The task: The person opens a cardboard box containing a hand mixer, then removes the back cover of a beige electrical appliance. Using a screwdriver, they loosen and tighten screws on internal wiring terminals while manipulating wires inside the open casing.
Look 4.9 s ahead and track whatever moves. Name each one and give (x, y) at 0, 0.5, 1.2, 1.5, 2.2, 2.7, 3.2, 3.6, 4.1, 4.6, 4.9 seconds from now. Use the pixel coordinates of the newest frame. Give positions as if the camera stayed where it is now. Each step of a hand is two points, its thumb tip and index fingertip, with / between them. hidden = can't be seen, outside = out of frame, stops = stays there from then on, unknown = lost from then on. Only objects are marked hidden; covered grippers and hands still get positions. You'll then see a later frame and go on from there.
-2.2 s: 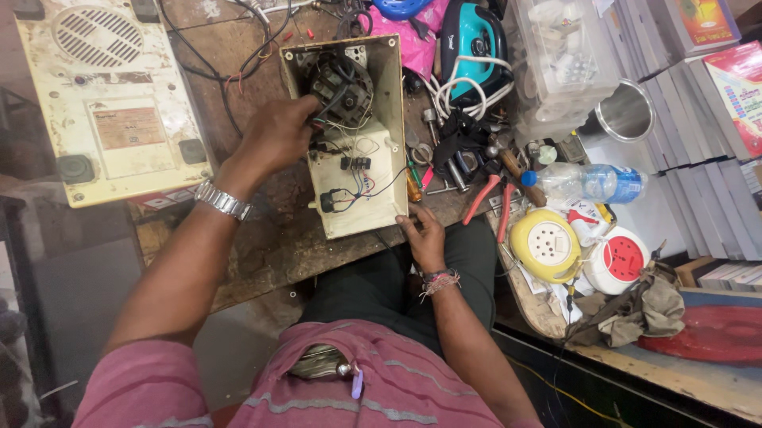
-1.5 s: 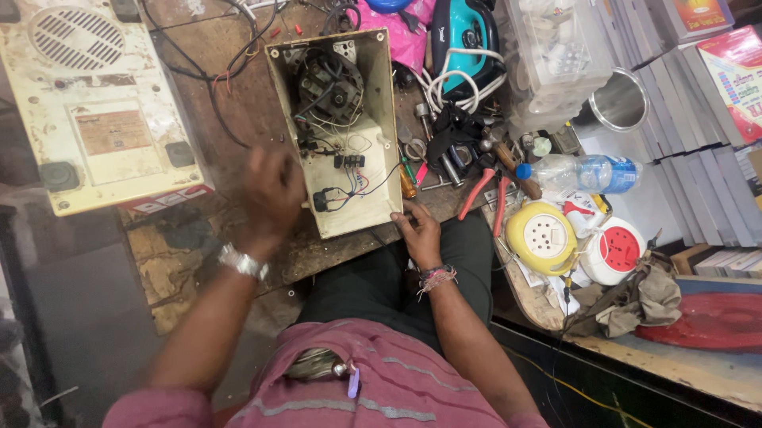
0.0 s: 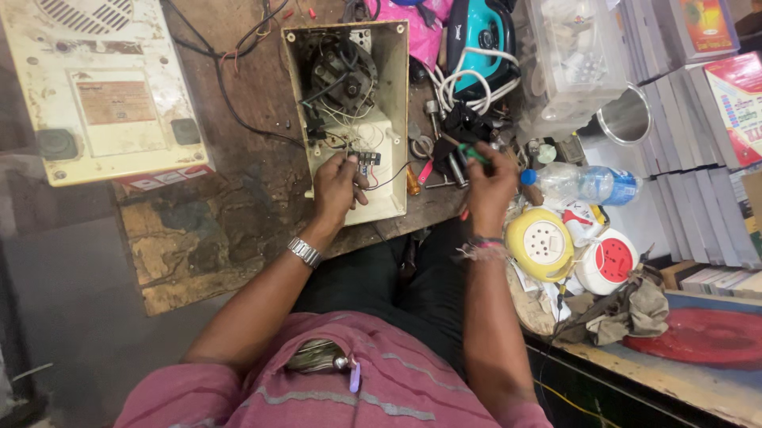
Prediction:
green-handled screwdriver: (464, 150) (388, 171) (383, 165) (380, 165) (381, 163) (381, 160) (377, 160) (380, 163) stops
left hand: (354, 157)/(360, 168) (358, 159)/(364, 160) (362, 156)/(362, 153) (363, 158)/(363, 154) (364, 158)/(365, 156) (364, 158)/(366, 159) (364, 157)/(363, 151) (365, 160)/(359, 151) (350, 143)/(358, 138) (356, 135)/(360, 135) (351, 150)/(357, 148)
right hand: (470, 159)/(478, 148) (399, 175)/(405, 168) (391, 170)/(398, 164) (386, 169)/(392, 164) (379, 171)/(385, 150) (382, 166)/(382, 142) (382, 170)/(375, 148) (385, 171)/(388, 157) (383, 169)/(387, 154) (386, 170)/(380, 156) (385, 169)/(387, 157)

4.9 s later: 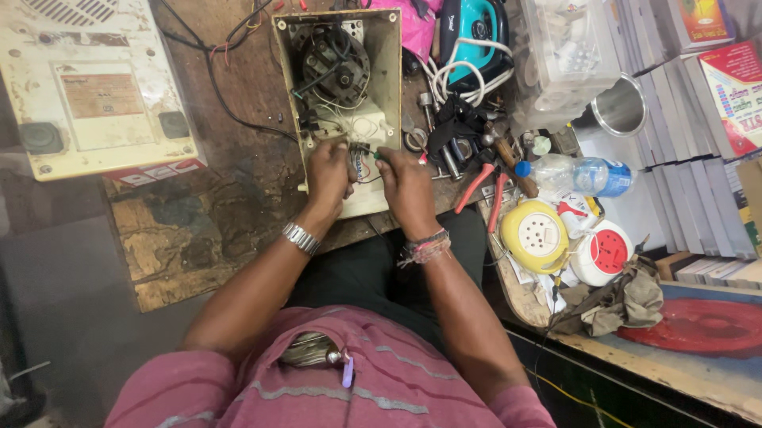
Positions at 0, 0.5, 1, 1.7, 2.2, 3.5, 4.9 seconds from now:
green-handled screwdriver: (376, 155) (402, 150) (377, 148) (366, 133) (367, 131) (387, 163) (385, 159)
left hand: (345, 144)/(351, 142) (352, 151)/(360, 152) (355, 155)/(361, 150) (357, 157)/(358, 145) (357, 154)/(358, 145) (362, 158)/(359, 156) (362, 157)/(358, 154)
right hand: (379, 162)/(381, 150) (388, 152)/(392, 152) (364, 150)/(368, 145) (355, 140)/(357, 131) (359, 138)/(364, 132) (395, 170)/(402, 160) (385, 163)/(385, 145)

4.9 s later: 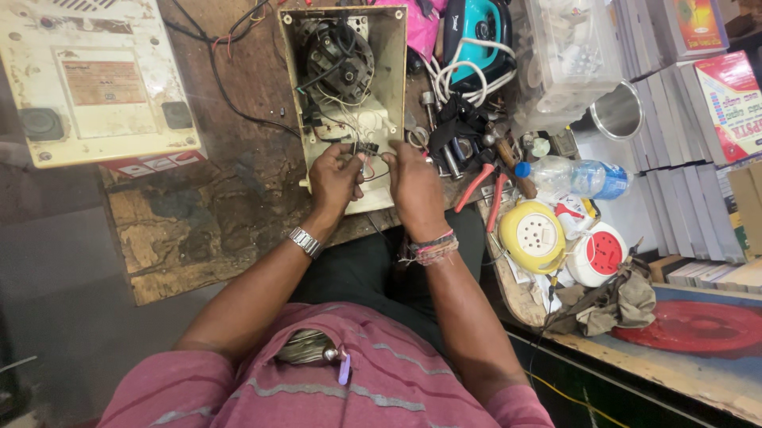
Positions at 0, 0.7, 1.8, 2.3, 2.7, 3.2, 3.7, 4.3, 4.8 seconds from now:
green-handled screwdriver: (387, 157) (377, 157) (370, 132) (368, 135) (370, 137) (383, 146) (372, 160) (366, 165) (376, 155)
right hand: (387, 160)/(388, 143) (373, 161)/(373, 147) (362, 142)/(367, 132) (363, 143)/(363, 130) (361, 140)/(361, 127) (372, 150)/(375, 137) (364, 160)/(368, 151) (368, 167)/(364, 150) (362, 150)/(371, 155)

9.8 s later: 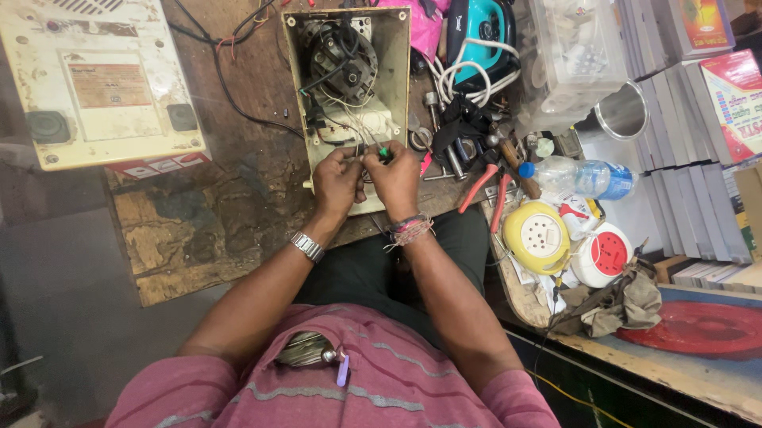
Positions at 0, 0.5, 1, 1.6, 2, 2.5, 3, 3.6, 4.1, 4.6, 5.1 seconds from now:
green-handled screwdriver: (381, 150) (390, 154) (433, 187) (383, 163) (384, 155) (373, 137) (369, 132) (431, 102) (409, 130) (381, 139) (385, 137)
left hand: (362, 158)/(363, 154) (365, 156)/(364, 155) (358, 158)/(360, 156) (359, 157)/(362, 155) (360, 156)/(362, 154) (360, 156)/(363, 151) (365, 157)/(364, 153) (359, 159)/(361, 155) (361, 167)/(346, 146) (375, 164)/(376, 157) (368, 156)/(371, 151)
right hand: (368, 153)/(375, 154) (378, 155)/(384, 152) (432, 191)/(437, 183) (378, 167)/(388, 152) (378, 162)/(383, 149) (363, 140)/(370, 133) (360, 141)/(364, 133) (407, 102)/(408, 108) (392, 131)/(394, 136) (381, 144)/(381, 148) (382, 144)/(380, 148)

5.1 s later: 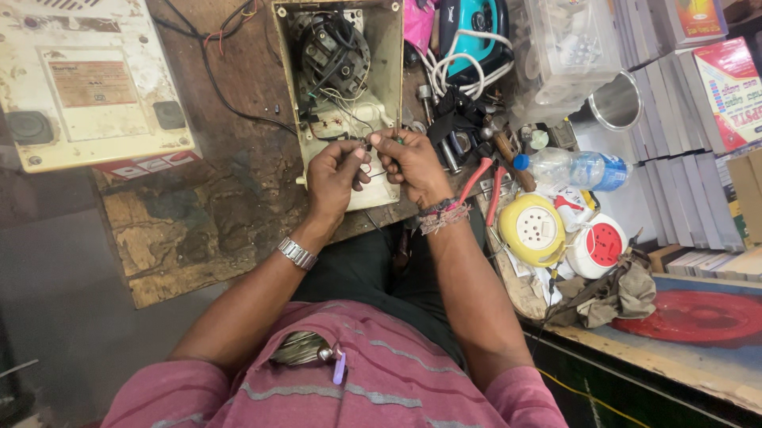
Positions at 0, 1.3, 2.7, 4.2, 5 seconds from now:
green-handled screwdriver: (379, 132) (384, 140) (359, 189) (386, 167) (383, 161)
left hand: (362, 151)/(364, 147) (352, 148)/(361, 153) (352, 166)/(352, 175) (361, 142)/(359, 152) (360, 139)/(359, 149)
right hand: (375, 139)/(373, 143) (371, 141)/(367, 141) (356, 191)/(358, 181) (368, 164)/(369, 152) (366, 163)/(366, 151)

